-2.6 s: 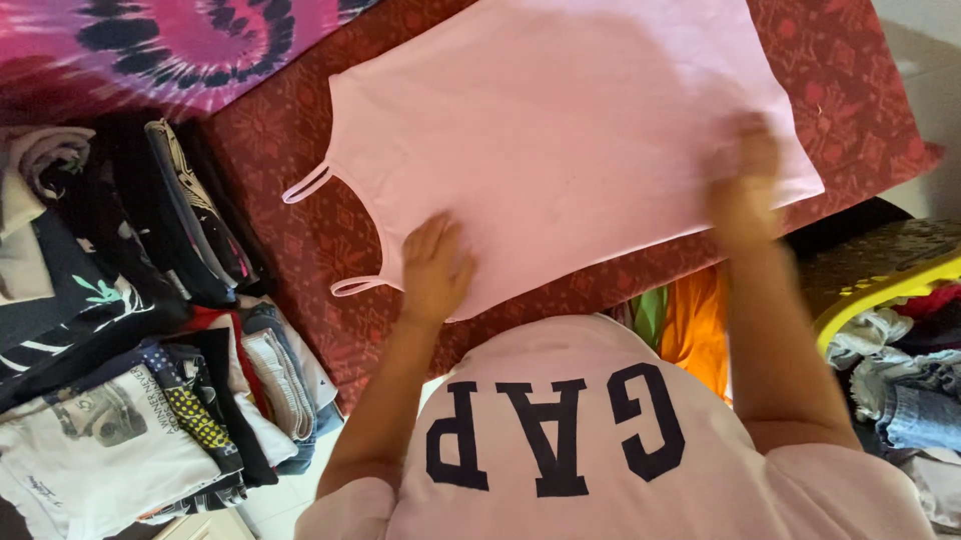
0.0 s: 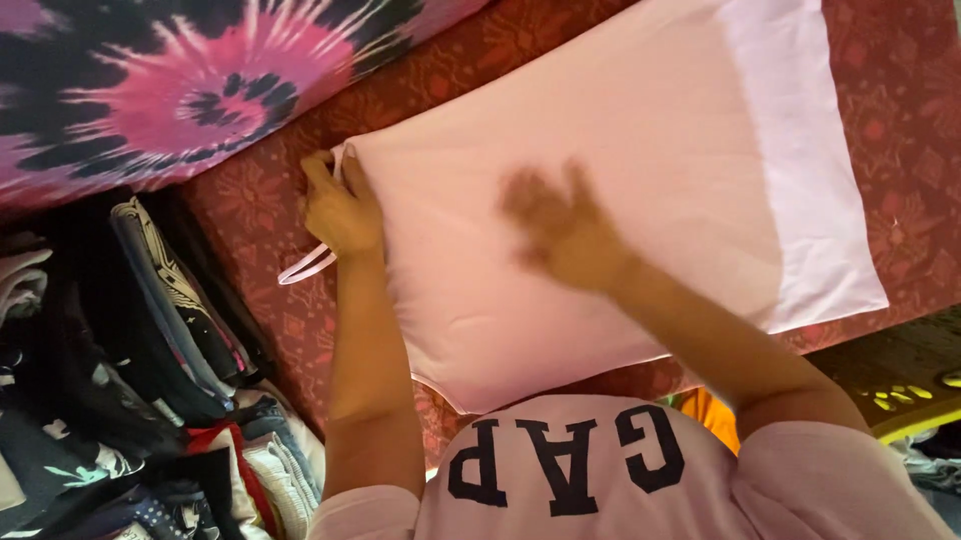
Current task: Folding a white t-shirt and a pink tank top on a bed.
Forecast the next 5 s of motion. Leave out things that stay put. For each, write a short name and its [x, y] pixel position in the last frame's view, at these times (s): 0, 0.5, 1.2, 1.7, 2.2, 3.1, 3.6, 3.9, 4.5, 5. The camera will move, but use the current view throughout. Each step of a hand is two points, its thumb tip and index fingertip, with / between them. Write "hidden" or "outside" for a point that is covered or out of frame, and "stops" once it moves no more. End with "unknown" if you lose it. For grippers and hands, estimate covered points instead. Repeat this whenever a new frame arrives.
left hand: [347, 148]/[330, 159] [351, 138]/[330, 151] [504, 197]/[462, 148] [404, 221]/[349, 195] [494, 237]/[456, 193] [497, 236]/[460, 191] [493, 241]/[456, 197] [494, 239]/[456, 195] [415, 277]/[351, 259] [444, 328]/[392, 298]
right hand: [581, 172]/[539, 157] outside [581, 146]/[596, 94] [803, 154]/[862, 120] [826, 103]/[838, 90] [818, 75]/[835, 89] [631, 194]/[645, 139] [880, 155]/[918, 123] [821, 213]/[892, 195] [790, 240]/[832, 212]

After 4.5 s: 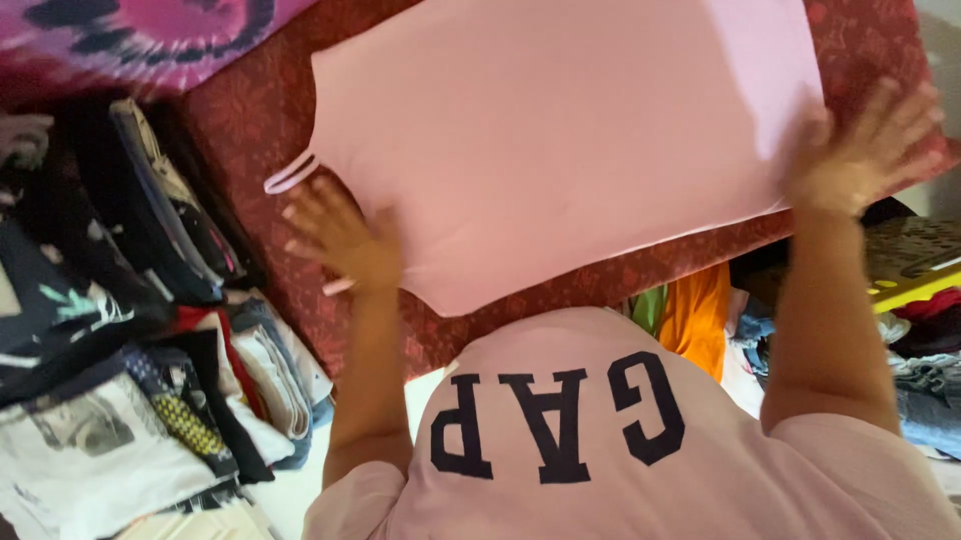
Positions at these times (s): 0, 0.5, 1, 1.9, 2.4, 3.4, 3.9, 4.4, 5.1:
pink tank top: [568, 127] [568, 127] [568, 127] [568, 127] [568, 127] [563, 122] [574, 111] [590, 83] [576, 75]
left hand: [390, 201]/[322, 180] [420, 251]/[367, 221] [519, 238]/[494, 192] [464, 144]/[428, 91] [553, 181]/[532, 124] [443, 298]/[449, 288] [448, 299]/[453, 290] [397, 170]/[402, 166] [412, 155]/[395, 152]
right hand: [803, 104]/[877, 77] [774, 143]/[816, 106] [548, 219]/[536, 173] [651, 45]/outside [567, 146]/[564, 86] [817, 163]/[807, 149] [852, 151]/[844, 154] outside outside

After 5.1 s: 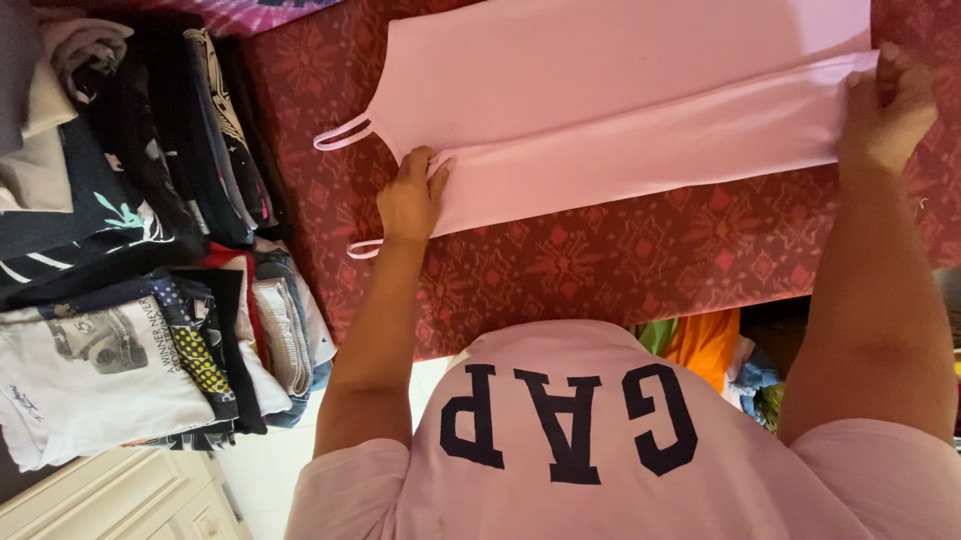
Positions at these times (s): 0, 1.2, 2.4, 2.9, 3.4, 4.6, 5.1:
pink tank top: [623, 120] [605, 113] [648, 77] [615, 91] [628, 96] [474, 146] [485, 163]
left hand: [448, 164]/[431, 157] [476, 204]/[446, 152] [431, 34]/[436, 14] [424, 165]/[438, 160] [518, 134]/[494, 85] [541, 125]/[553, 116] [597, 141]/[592, 91]
right hand: [861, 76]/[882, 49] [765, 145]/[798, 91] outside [878, 74]/[864, 46] [559, 124]/[552, 77] [578, 141]/[599, 95] [607, 110]/[610, 75]

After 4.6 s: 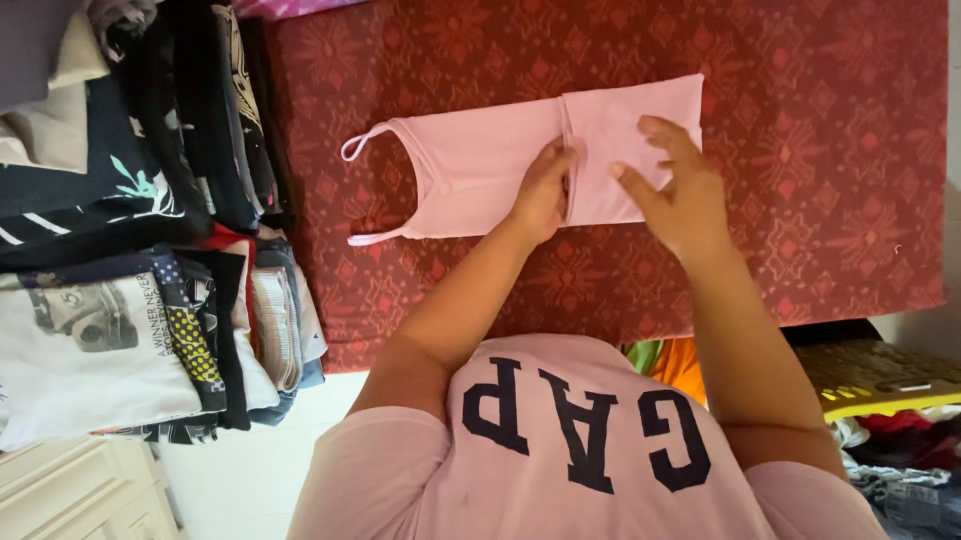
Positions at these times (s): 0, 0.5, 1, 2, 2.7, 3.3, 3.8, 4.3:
pink tank top: [544, 162] [541, 177] [527, 171] [520, 148] [471, 178] [481, 183] [600, 151] [686, 189]
left hand: [570, 149]/[581, 142] [623, 173]/[627, 125] [524, 165]/[504, 124] [550, 131]/[527, 81] [484, 170]/[471, 124] [523, 136]/[496, 101] [622, 71]/[625, 41] [562, 182]/[574, 181]
right hand: [616, 171]/[643, 131] [637, 145]/[645, 112] [657, 140]/[683, 125] [672, 167]/[676, 155] [510, 169]/[505, 128] [598, 186]/[614, 182] [691, 163]/[722, 168] [620, 295]/[612, 263]

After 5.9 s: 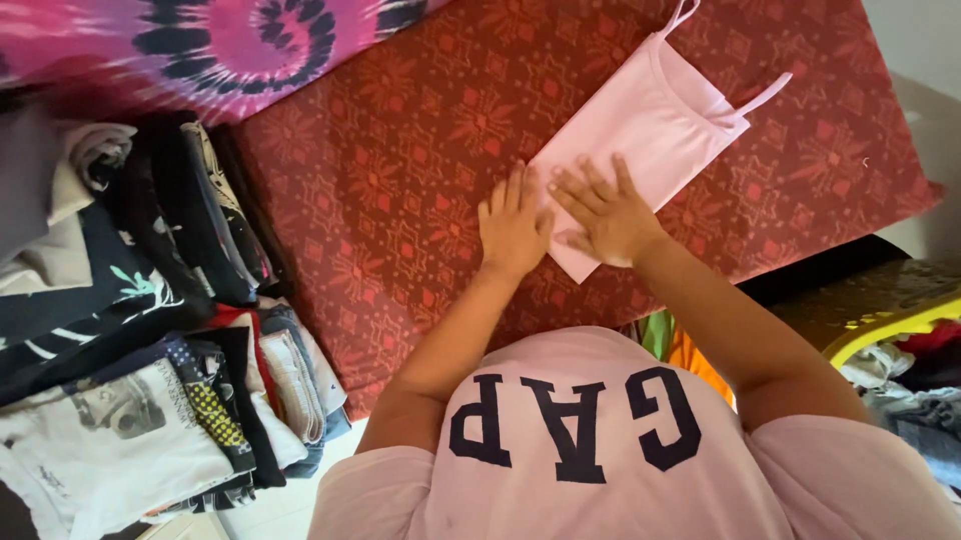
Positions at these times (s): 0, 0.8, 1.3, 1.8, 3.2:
pink tank top: [638, 154] [569, 233] [504, 289] [54, 441] [207, 377]
left hand: [552, 212]/[532, 170] [509, 185]/[563, 193] [394, 206]/[422, 189] unknown
right hand: [568, 220]/[563, 171] [577, 304]/[540, 281] [600, 395]/[536, 379] [273, 342]/[207, 400] [741, 297]/[753, 275]

